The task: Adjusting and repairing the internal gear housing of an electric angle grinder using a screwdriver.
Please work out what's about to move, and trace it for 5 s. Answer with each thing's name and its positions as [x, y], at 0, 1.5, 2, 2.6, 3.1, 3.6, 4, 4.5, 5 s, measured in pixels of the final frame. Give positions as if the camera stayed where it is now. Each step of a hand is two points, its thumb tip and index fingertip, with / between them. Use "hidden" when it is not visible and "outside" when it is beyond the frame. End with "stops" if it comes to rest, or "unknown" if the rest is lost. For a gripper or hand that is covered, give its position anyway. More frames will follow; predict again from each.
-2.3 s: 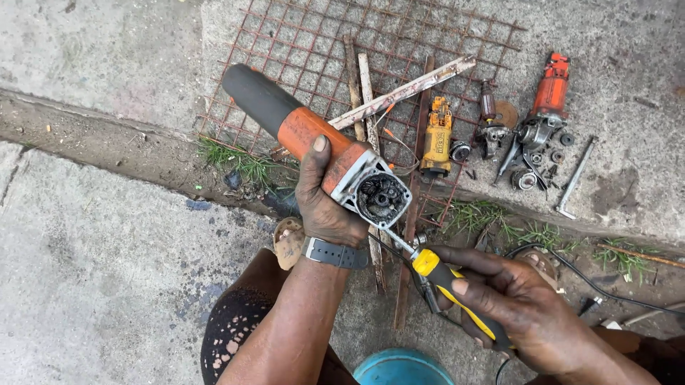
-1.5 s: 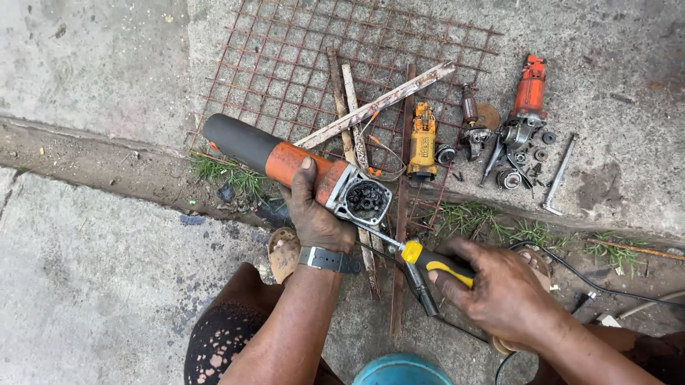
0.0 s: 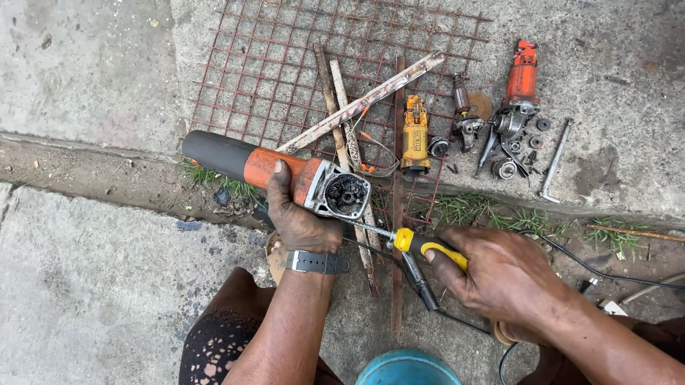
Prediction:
orange and black angle grinder body: [258, 167] [259, 170] [261, 169] [262, 169] [267, 170] [277, 171] [296, 175] [300, 180] [301, 183]
yellow and black screwdriver: [413, 243] [414, 236] [414, 234] [415, 234] [415, 235] [419, 232] [401, 227] [404, 235] [397, 240]
silver metal gear housing: [345, 194] [345, 193] [348, 192] [350, 193] [354, 190] [350, 180] [369, 182] [374, 194] [372, 202]
left hand: [280, 166]/[288, 162] [281, 169]/[292, 164] [283, 167]/[287, 164] [286, 168]/[289, 163] [289, 166]/[298, 160] [297, 157]/[315, 153] [310, 163]/[339, 156] [309, 177]/[345, 167] [311, 178]/[345, 171]
right hand: [432, 259]/[440, 237] [421, 258]/[439, 227] [421, 252]/[435, 225] [417, 253]/[435, 229] [407, 249]/[420, 221] [399, 227]/[408, 215] [364, 209]/[376, 208] [383, 224]/[383, 208] [377, 235]/[375, 213]

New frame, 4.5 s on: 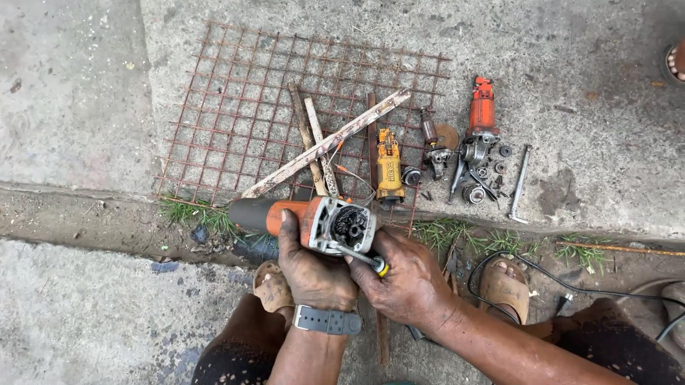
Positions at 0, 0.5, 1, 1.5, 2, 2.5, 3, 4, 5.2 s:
orange and black angle grinder body: [276, 217] [277, 221] [280, 221] [276, 221] [271, 223] [243, 248] [234, 227] [214, 210] [200, 216]
yellow and black screwdriver: [379, 266] [373, 271] [378, 276] [376, 275] [394, 278] [468, 206] [472, 208] [368, 314] [389, 315]
silver metal gear housing: [349, 227] [347, 235] [355, 238] [348, 239] [330, 240] [271, 303] [258, 286] [260, 286] [286, 301]
left hand: [285, 214]/[320, 203] [286, 216]/[320, 206] [290, 220]/[321, 210] [286, 219]/[313, 212] [272, 223]/[304, 212] [224, 254]/[261, 242] [213, 239]/[245, 229] [197, 234]/[239, 214] [206, 259]/[243, 211]
right hand: [358, 257]/[357, 241] [353, 268]/[350, 246] [361, 267]/[351, 245] [358, 271]/[352, 245] [377, 273]/[373, 265] [447, 212]/[455, 210] [449, 194]/[457, 190] [373, 339]/[360, 293] [411, 342]/[386, 292]

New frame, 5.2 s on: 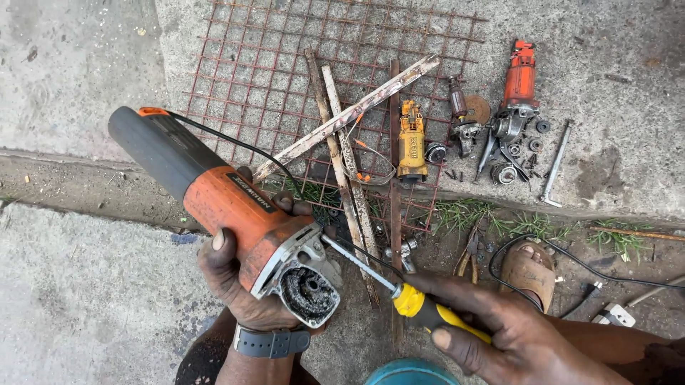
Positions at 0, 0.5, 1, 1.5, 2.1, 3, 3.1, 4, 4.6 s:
orange and black angle grinder body: [214, 197] [208, 211] [229, 199] [251, 196] [249, 196] [249, 195] [248, 195] [262, 194] [266, 191]
yellow and black screwdriver: [415, 305] [411, 306] [416, 274] [427, 258] [425, 254] [419, 250] [417, 249] [427, 263] [434, 267]
silver metal gear housing: [306, 289] [309, 295] [315, 260] [336, 245] [341, 243] [340, 236] [339, 236] [341, 250] [351, 247]
left hand: [221, 243]/[259, 191] [228, 237]/[273, 200] [236, 226]/[282, 205] [269, 213]/[301, 200] [273, 211]/[293, 197] [273, 205]/[294, 196] [271, 204]/[292, 197] [274, 209]/[298, 200] [285, 207]/[302, 197]
right hand: [440, 335]/[412, 280] [425, 332]/[408, 286] [447, 298]/[423, 256] [445, 285]/[443, 257] [430, 279]/[446, 252] [430, 268]/[446, 249] [426, 271]/[446, 247] [436, 284]/[448, 257] [447, 294]/[445, 259]

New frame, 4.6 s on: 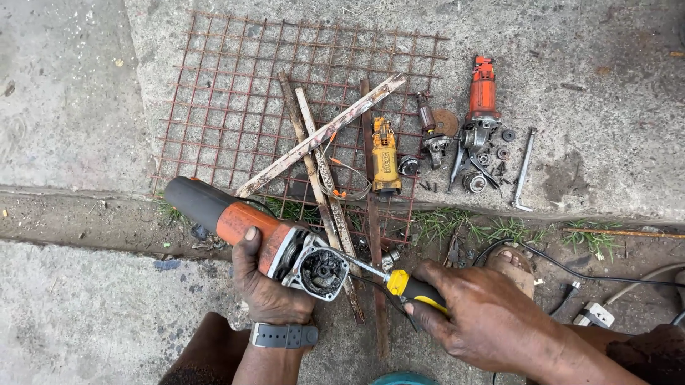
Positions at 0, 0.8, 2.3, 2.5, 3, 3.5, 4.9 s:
orange and black angle grinder body: [233, 220] [273, 233] stops
yellow and black screwdriver: [404, 284] [361, 268] [383, 257] [379, 259] [379, 261] [382, 259] [381, 266]
silver metal gear housing: [321, 269] [322, 274] [337, 310] [335, 308] stops
left hand: [252, 235]/[272, 223] [276, 242]/[306, 235] [281, 258]/[331, 254] [278, 258]/[329, 251] [278, 259]/[325, 253] [278, 260]/[340, 253] [275, 259]/[336, 253]
right hand: [417, 311]/[414, 276] [342, 300]/[353, 263] [358, 277]/[359, 275] [358, 266]/[358, 276] [357, 273]/[357, 276] [355, 278]/[348, 266] [358, 282]/[363, 287]

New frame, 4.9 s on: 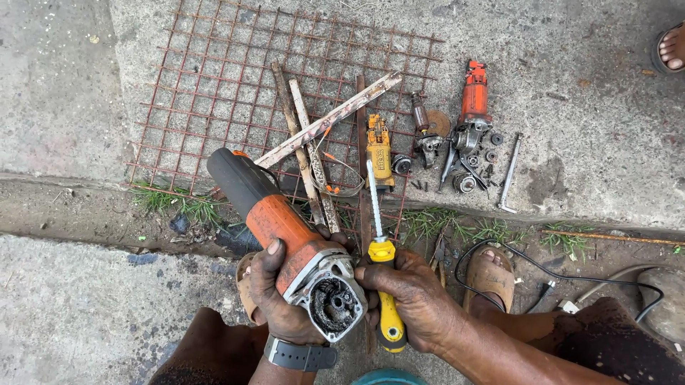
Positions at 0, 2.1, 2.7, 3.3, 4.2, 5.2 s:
orange and black angle grinder body: [270, 217] [247, 234] [247, 228] [261, 226] [233, 215] [134, 232]
yellow and black screwdriver: [382, 256] [524, 175] stops
silver metal gear housing: [333, 302] [289, 304] [327, 275] [367, 272] [439, 224] [394, 163]
left hand: [274, 246]/[337, 242] [249, 255]/[289, 252] [268, 229]/[286, 230] [293, 226]/[310, 224] [233, 214]/[260, 209] [112, 248]/[162, 231]
right hand: [356, 273]/[360, 277] [521, 175]/[535, 176] [430, 207]/[427, 169] [350, 312]/[376, 245] [428, 253]/[449, 202] [379, 171]/[400, 148]

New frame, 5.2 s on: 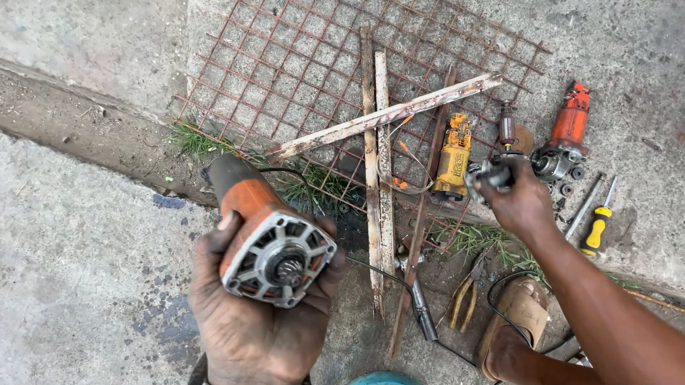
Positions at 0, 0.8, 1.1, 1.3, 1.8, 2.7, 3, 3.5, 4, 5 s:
orange and black angle grinder body: [252, 205] [278, 215] [287, 214] [289, 217] [309, 219] [394, 253] [388, 255] [386, 253] stops
silver metal gear housing: [488, 179] [468, 146] [462, 140] [463, 139] [472, 147] stops
left hand: [229, 221]/[278, 209] [273, 235]/[312, 231] [279, 226]/[314, 224] [281, 223]/[311, 221] [358, 237]/[350, 231] [481, 310]/[441, 264] [471, 304]/[423, 255] [461, 297]/[423, 258] [462, 293]/[423, 256] [452, 291]/[419, 258]
right hand: [476, 185]/[503, 164] [460, 139]/[487, 124] [453, 132]/[471, 119] [446, 127]/[457, 115] [469, 263]/[468, 248] [507, 344]/[509, 329] [496, 348]/[499, 324] [487, 342]/[504, 320] [488, 336]/[496, 324] [484, 336]/[491, 321]

